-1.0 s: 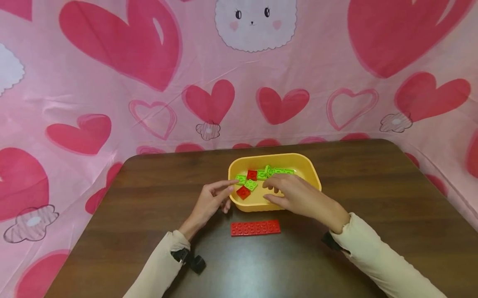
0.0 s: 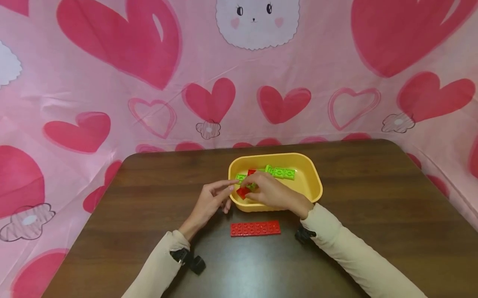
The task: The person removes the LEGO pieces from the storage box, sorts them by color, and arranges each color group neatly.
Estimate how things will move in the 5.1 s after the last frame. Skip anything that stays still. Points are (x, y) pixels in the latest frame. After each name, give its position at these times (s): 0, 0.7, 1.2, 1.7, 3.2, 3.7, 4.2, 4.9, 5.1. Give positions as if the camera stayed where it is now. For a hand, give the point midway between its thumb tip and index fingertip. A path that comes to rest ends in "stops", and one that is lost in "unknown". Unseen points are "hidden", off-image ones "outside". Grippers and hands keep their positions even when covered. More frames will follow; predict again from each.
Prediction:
red square LEGO brick: (243, 192) (246, 196) (250, 198) (254, 196) (278, 192) (277, 190) (285, 188) (285, 198) (285, 204)
right hand: (241, 196) (244, 200) (249, 203) (249, 202) (276, 187) (277, 194) (284, 192) (286, 203) (286, 209)

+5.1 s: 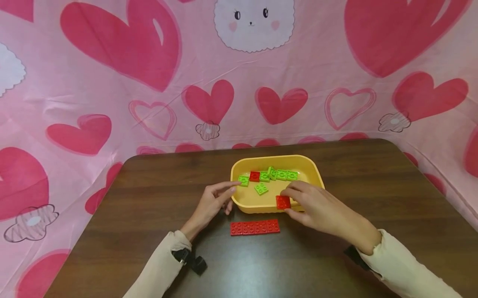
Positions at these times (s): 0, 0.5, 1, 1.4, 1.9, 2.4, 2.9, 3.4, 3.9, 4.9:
red square LEGO brick: (283, 202) (287, 218) (286, 225) stops
right hand: (284, 207) (289, 223) (290, 231) (289, 231) (288, 232) (288, 232) (284, 228) (268, 194) (254, 177) (254, 182)

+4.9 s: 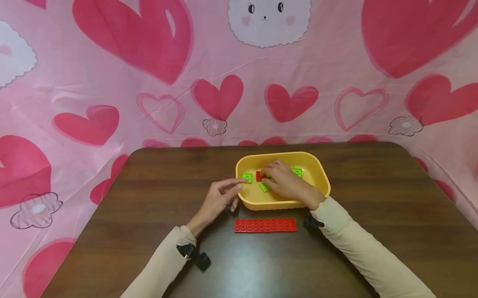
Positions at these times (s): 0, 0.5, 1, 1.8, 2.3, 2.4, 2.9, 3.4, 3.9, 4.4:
red square LEGO brick: (259, 176) (261, 182) (262, 182) (262, 175) (259, 171) (259, 172) (264, 171) (279, 183) (289, 197) (303, 216)
right hand: (261, 180) (264, 184) (263, 181) (261, 177) (258, 176) (258, 177) (265, 177) (280, 191) (291, 207) (307, 227)

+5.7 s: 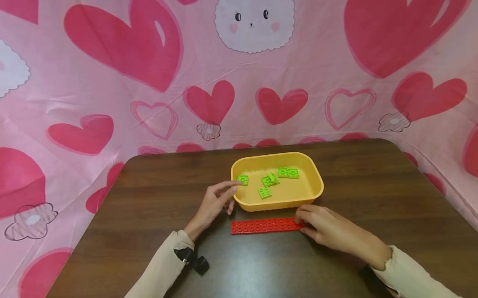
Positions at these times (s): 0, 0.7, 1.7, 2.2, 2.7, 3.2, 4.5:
lime green square LEGO brick: (293, 173) (293, 173) (293, 180) (293, 178) (292, 179) (290, 180) (267, 183)
right hand: (300, 232) (301, 190) (291, 183) (288, 180) (289, 184) (289, 182) (267, 189)

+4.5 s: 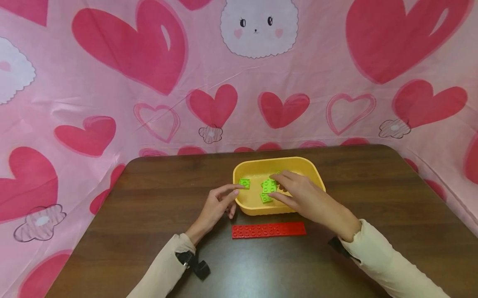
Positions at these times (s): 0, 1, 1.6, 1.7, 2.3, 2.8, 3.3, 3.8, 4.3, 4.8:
lime green square LEGO brick: (269, 186) (244, 245) (239, 248) (239, 246) stops
right hand: (270, 192) (247, 254) (246, 255) (246, 255) (244, 252) (247, 227) (265, 196) (268, 199) (275, 201) (273, 199)

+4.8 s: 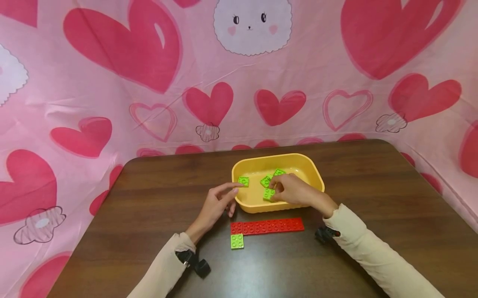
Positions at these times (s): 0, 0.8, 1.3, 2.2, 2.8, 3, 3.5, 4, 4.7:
lime green square LEGO brick: (269, 195) (266, 189) (261, 194) (252, 230) (253, 240) stops
right hand: (270, 196) (267, 192) (262, 198) (253, 234) (254, 244) (253, 245) (251, 247) (253, 247) (264, 210)

